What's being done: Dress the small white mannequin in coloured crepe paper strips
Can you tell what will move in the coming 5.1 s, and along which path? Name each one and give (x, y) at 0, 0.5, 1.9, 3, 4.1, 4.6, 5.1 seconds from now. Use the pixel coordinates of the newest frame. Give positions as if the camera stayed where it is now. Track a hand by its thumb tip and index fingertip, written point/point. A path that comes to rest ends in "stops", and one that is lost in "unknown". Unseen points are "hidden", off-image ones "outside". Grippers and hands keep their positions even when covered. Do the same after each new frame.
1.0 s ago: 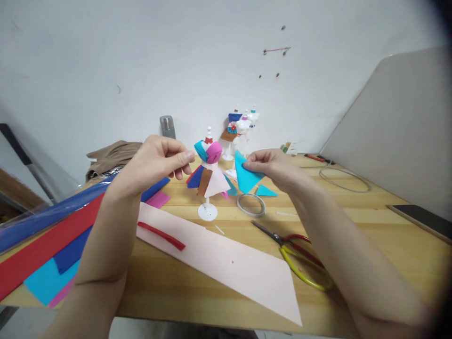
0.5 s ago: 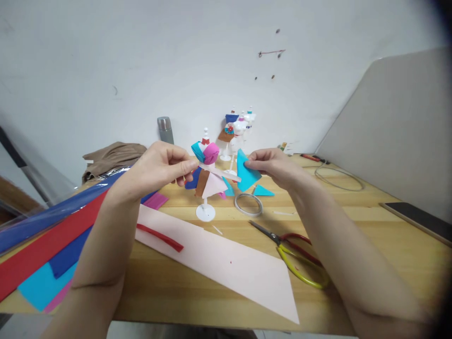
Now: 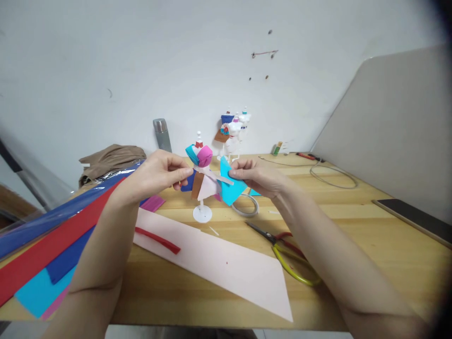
small white mannequin in colourful paper dress: (201, 175) (201, 175) (201, 172) (199, 175) (198, 173) (196, 172) (191, 175)
turquoise crepe paper piece: (230, 185) (218, 185) (214, 190) (211, 194) (207, 191) (206, 192) (198, 196)
narrow white tape strip: (214, 176) (214, 177) (216, 179) (215, 183) (214, 183) (214, 179) (205, 183)
left hand: (196, 172)/(188, 187) (187, 166)/(184, 171) (210, 178)/(205, 172) (207, 181)/(201, 177) (206, 181)/(200, 177) (208, 177)/(198, 176) (199, 178)/(196, 173)
right hand: (225, 177)/(232, 178) (215, 176)/(223, 179) (206, 177)/(218, 184) (207, 176)/(207, 176) (205, 185)/(204, 175) (206, 185)/(202, 173) (209, 179)/(204, 174)

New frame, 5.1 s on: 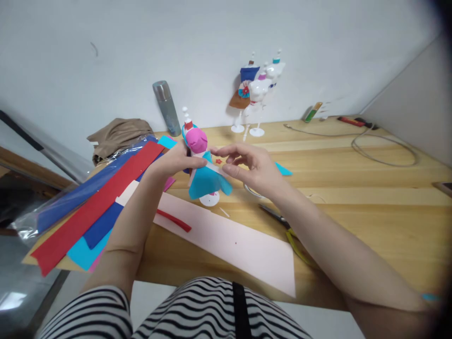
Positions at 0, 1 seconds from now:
small white mannequin in colourful paper dress: (198, 158) (189, 157)
turquoise crepe paper piece: (207, 183) (190, 183)
narrow white tape strip: (214, 169) (204, 174)
right hand: (220, 165)/(213, 158) (217, 189)/(228, 192)

